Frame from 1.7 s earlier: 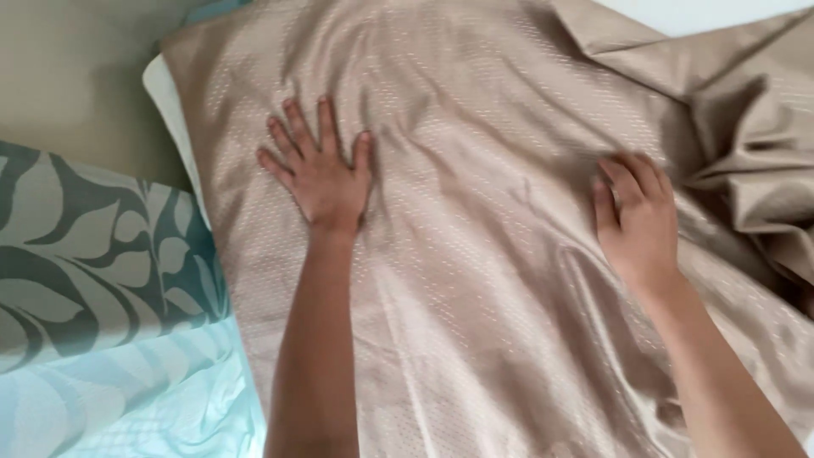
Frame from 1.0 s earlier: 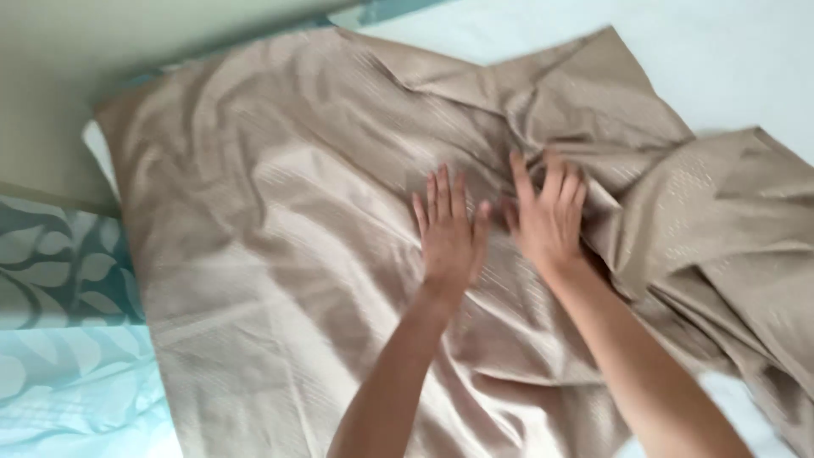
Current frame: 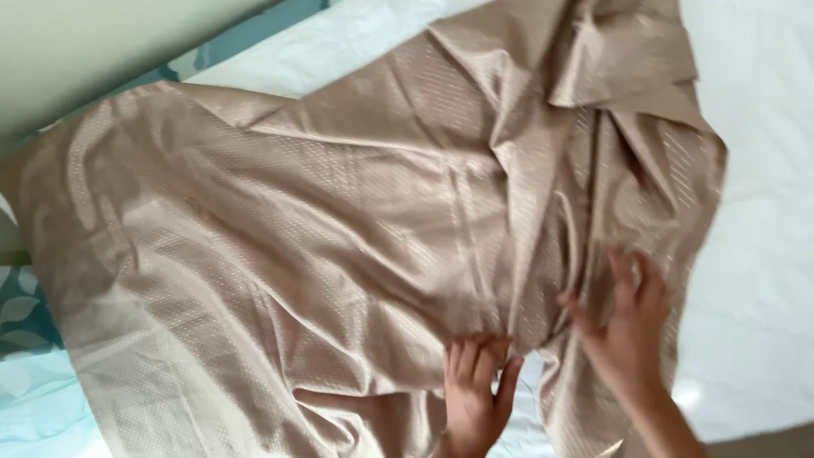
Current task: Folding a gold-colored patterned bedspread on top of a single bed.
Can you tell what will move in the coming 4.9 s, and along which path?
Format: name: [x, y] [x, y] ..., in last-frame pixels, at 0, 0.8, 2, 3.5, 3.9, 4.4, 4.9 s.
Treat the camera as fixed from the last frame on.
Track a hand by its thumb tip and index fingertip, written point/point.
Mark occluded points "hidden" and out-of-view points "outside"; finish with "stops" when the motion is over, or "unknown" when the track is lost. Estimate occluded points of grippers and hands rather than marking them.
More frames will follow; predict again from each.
gold patterned bedspread: [382, 229] [412, 244] [468, 246] [462, 247] [470, 240] stops
left hand: [520, 354]/[510, 332] [605, 368]/[578, 351] [587, 327]/[585, 328] [575, 389]/[558, 369] [561, 401]/[555, 375] [518, 362]/[512, 337] [522, 328]/[529, 310]
right hand: [561, 300]/[614, 244] [742, 333]/[731, 328] outside [731, 252]/[702, 242] [749, 306]/[731, 305] [752, 239]/[715, 234] [668, 211]/[642, 205]

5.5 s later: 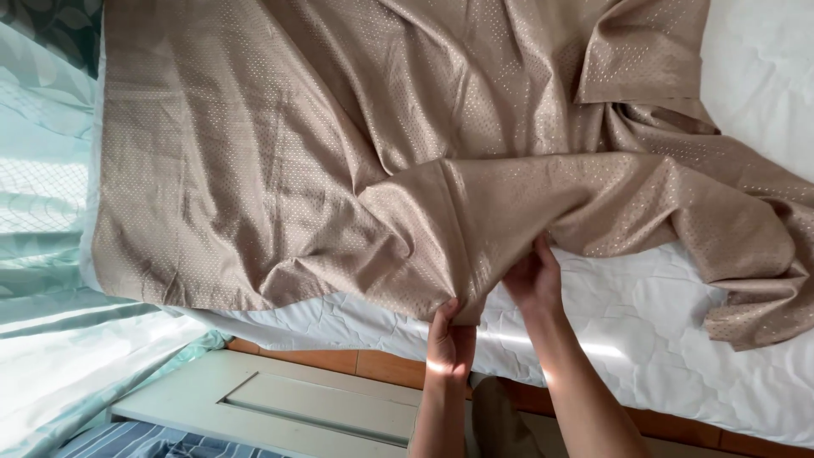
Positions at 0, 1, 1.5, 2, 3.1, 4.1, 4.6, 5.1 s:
gold patterned bedspread: [413, 146] [405, 156] [408, 158] [407, 162] [406, 174] [405, 175] [411, 165] [432, 168]
left hand: [449, 302]/[456, 289] [436, 281]/[438, 261] [435, 338]/[452, 335] [417, 290]/[431, 268] [415, 336]/[422, 330] [359, 334]/[336, 341] [624, 356]/[553, 297] [537, 338]/[545, 315]
right hand: [543, 235]/[522, 226] [568, 270]/[537, 260] [536, 273]/[519, 260] [585, 315]/[564, 302] [534, 347]/[501, 328] [568, 333]/[570, 334] [642, 276]/[634, 270] [625, 215]/[605, 204]

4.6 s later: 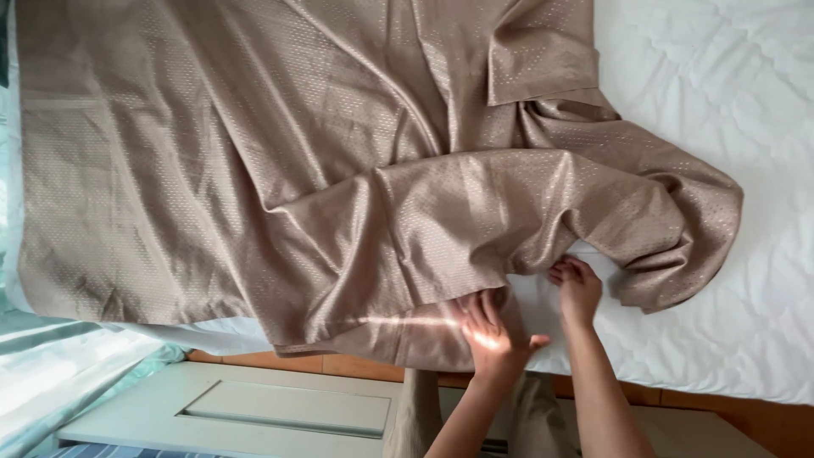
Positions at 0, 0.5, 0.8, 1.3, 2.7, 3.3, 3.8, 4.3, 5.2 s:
gold patterned bedspread: [337, 172] [353, 173] [371, 178] [377, 177] [410, 174] [429, 192] [460, 200] [472, 243] [413, 258]
left hand: [550, 338]/[482, 290] [468, 331]/[473, 308] [418, 315]/[424, 317] [529, 303]/[524, 260] [601, 354]/[603, 344] [667, 315]/[656, 275] [710, 291]/[692, 282] [698, 359]/[694, 346] [621, 354]/[589, 348]
right hand: [567, 262]/[561, 257] [545, 205]/[527, 196] [640, 201]/[636, 183] [672, 233]/[659, 228] [700, 230]/[675, 218] [746, 242]/[763, 229] outside [774, 451]/[745, 427] [588, 185]/[577, 167]

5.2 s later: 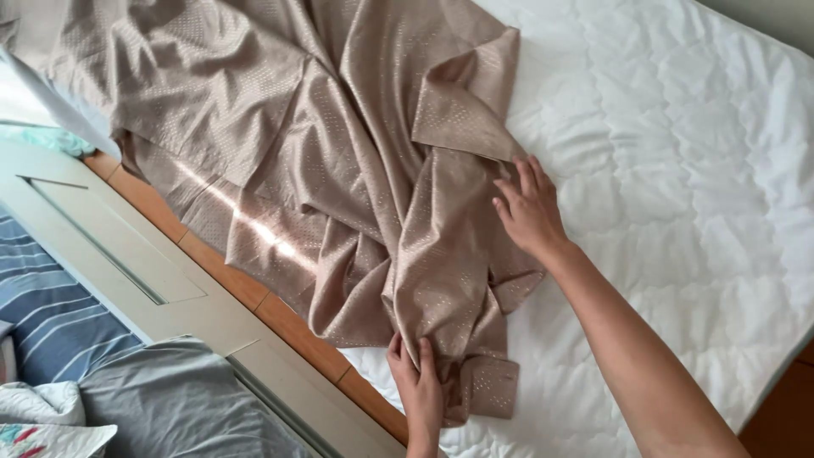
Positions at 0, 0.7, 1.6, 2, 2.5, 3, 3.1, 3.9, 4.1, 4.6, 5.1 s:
gold patterned bedspread: [324, 146] [394, 198] [561, 214] [590, 242] [582, 267] [546, 261] [546, 261] [582, 278] [570, 273] [563, 283] [538, 288]
left hand: [421, 340]/[407, 329] [532, 337]/[511, 303] [604, 427]/[563, 446] [680, 451]/[653, 453] outside outside outside outside outside [539, 457]/[545, 430] outside
right hand: [496, 201]/[500, 186] [703, 206]/[709, 195] [807, 249]/[805, 241] outside/[737, 409] [710, 426]/[690, 372] outside outside outside outside outside outside

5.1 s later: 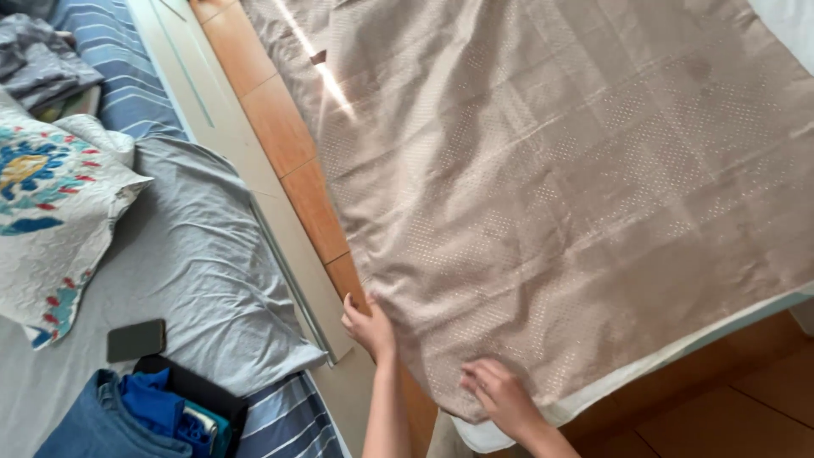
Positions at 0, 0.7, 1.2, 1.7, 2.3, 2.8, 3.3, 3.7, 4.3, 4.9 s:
gold patterned bedspread: [534, 165] [579, 146] [565, 143] [537, 129] [574, 129] [585, 143] [574, 141] [543, 157] [498, 105] [491, 8]
left hand: [372, 293]/[357, 291] [514, 298]/[497, 267] [674, 258]/[657, 224] [703, 256]/[678, 218] [694, 257]/[675, 223] [617, 215]/[603, 189] [469, 248]/[438, 232] [467, 256]/[451, 230] [433, 261]/[417, 227] [357, 154]/[362, 154]
right hand: [468, 379]/[466, 366] [598, 250]/[600, 213] [719, 241]/[729, 208] outside [679, 191]/[672, 163] [647, 208]/[652, 172] [727, 172]/[750, 136] [474, 240]/[485, 200] [431, 231]/[433, 199] [398, 199]/[420, 169]

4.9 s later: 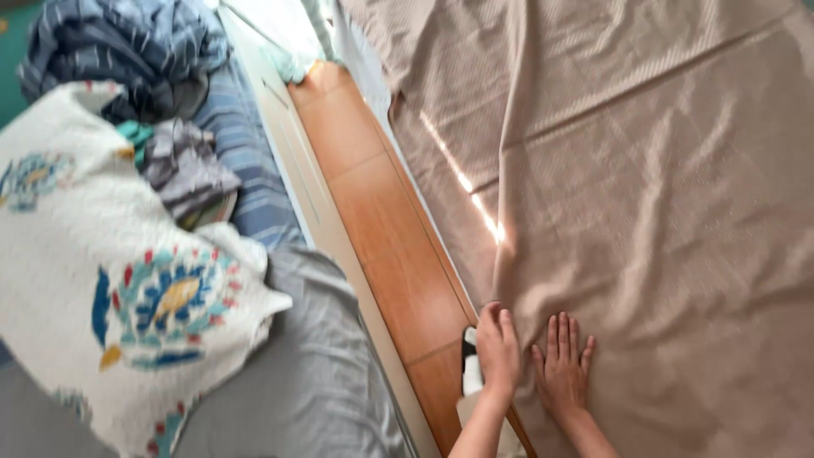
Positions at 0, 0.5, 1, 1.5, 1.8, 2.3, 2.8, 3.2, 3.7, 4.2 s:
gold patterned bedspread: [636, 178] [614, 176] [600, 142] [586, 71] outside outside outside outside outside outside
left hand: [502, 311]/[499, 305] [488, 191]/[485, 180] [442, 165]/[437, 164] [452, 97]/[442, 88] [437, 28]/[425, 28] [402, 5]/[395, 7] outside outside outside outside
right hand: [534, 347]/[557, 317] [511, 245]/[533, 222] [494, 169]/[525, 154] [509, 107]/[536, 83] [490, 46]/[513, 20] [473, 34]/[490, 14] outside outside outside outside

